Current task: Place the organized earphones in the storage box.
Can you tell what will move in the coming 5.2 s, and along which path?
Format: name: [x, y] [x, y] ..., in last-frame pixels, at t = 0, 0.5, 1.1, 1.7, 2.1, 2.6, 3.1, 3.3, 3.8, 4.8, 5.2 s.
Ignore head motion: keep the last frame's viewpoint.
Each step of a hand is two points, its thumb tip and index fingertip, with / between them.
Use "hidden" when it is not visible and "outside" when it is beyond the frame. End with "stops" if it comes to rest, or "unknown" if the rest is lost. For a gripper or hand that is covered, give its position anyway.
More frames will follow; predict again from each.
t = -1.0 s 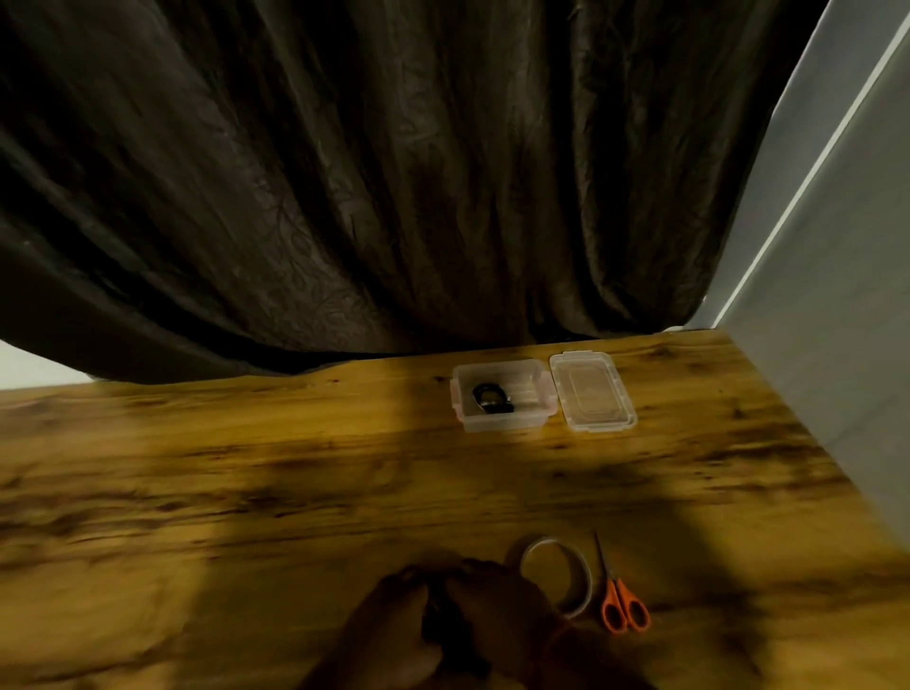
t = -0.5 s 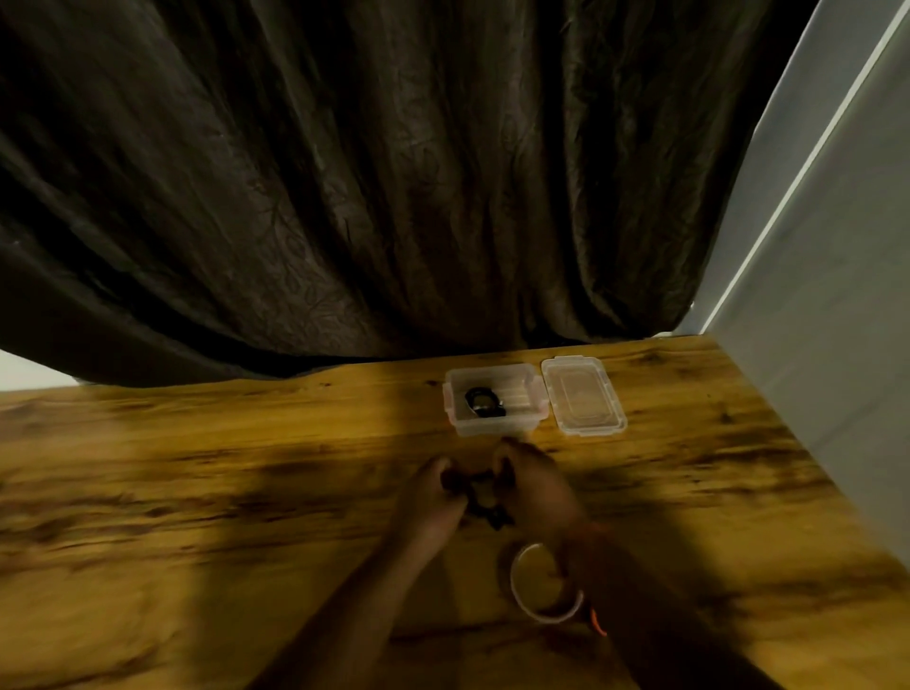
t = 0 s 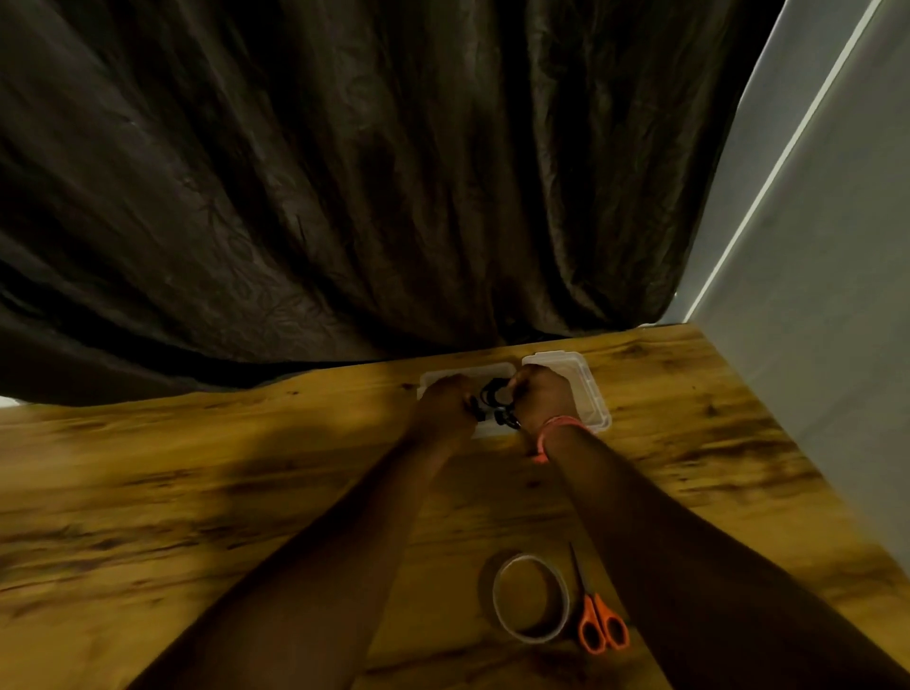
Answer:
coiled black earphones: [493, 405] [478, 402] [473, 412] [465, 414] [465, 414] hidden hidden hidden hidden hidden hidden
clear plastic lid: [574, 387] [574, 387] [574, 387] [564, 401] [579, 373] [482, 383] [467, 398] [468, 402] [467, 403] [475, 406] [475, 406]
roll of clear tape: [530, 598] [530, 598] [530, 598] [530, 598] [530, 598] [530, 598] [530, 598] [530, 598] [530, 598] [534, 591] [564, 475]
orange-handled scissors: [591, 607] [591, 607] [591, 607] [591, 607] [591, 607] [591, 607] [591, 607] [591, 607] [591, 607] [591, 610] [631, 481]
left hand: [466, 403]/[474, 389] [464, 420]/[465, 398] [466, 434]/[468, 417] [405, 438]/[405, 424] [383, 437]/[387, 431] [414, 405]/[414, 387] [419, 431]/[421, 424] [419, 429]/[419, 416] [417, 432]/[415, 415] outside/[527, 657] [593, 554]/[581, 503]
right hand: [522, 390]/[511, 387] [497, 387]/[500, 372] [484, 410]/[483, 400] [573, 451]/[567, 413] [596, 420]/[598, 399] [555, 375]/[552, 365] [510, 408]/[505, 386] [512, 418]/[509, 393] [521, 414]/[526, 380] outside/[599, 632] [621, 517]/[617, 487]

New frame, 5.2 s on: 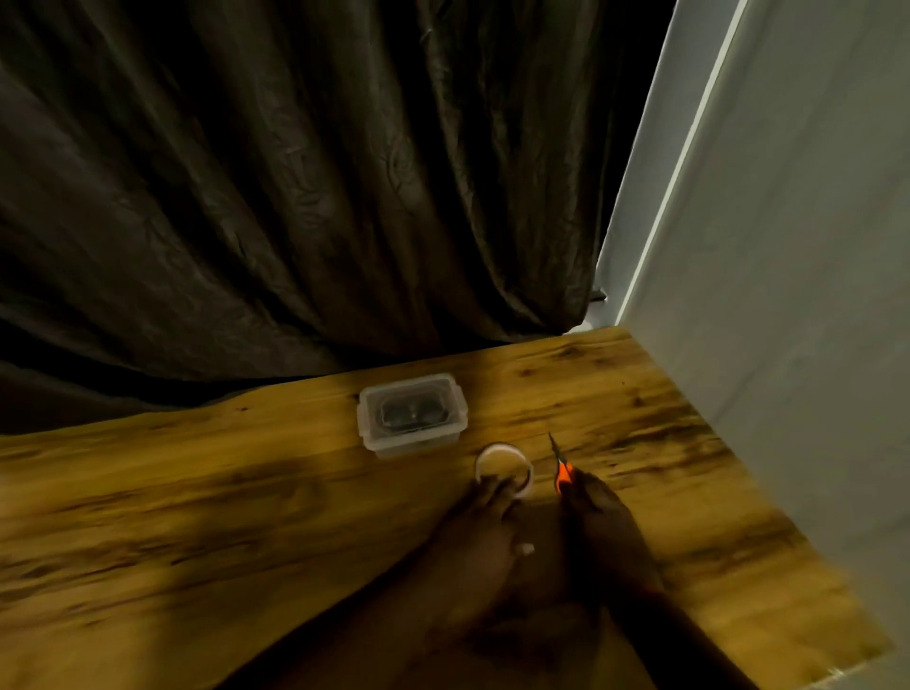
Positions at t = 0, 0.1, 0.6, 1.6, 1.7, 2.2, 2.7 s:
roll of clear tape: [503, 469] [503, 446] [489, 416] stops
orange-handled scissors: [563, 469] [560, 442] [537, 408] stops
left hand: [528, 539]/[519, 493] [533, 510]/[519, 470] [528, 463]/[509, 427] [430, 442]/[427, 394] [412, 442]/[404, 396] [393, 463]/[379, 410] [405, 475]/[391, 423]
right hand: [554, 503]/[551, 476] [563, 476]/[555, 459] [541, 440]/[535, 409] [509, 458]/[515, 409] [509, 453]/[521, 409] [536, 459]/[540, 419] [526, 456]/[535, 410]

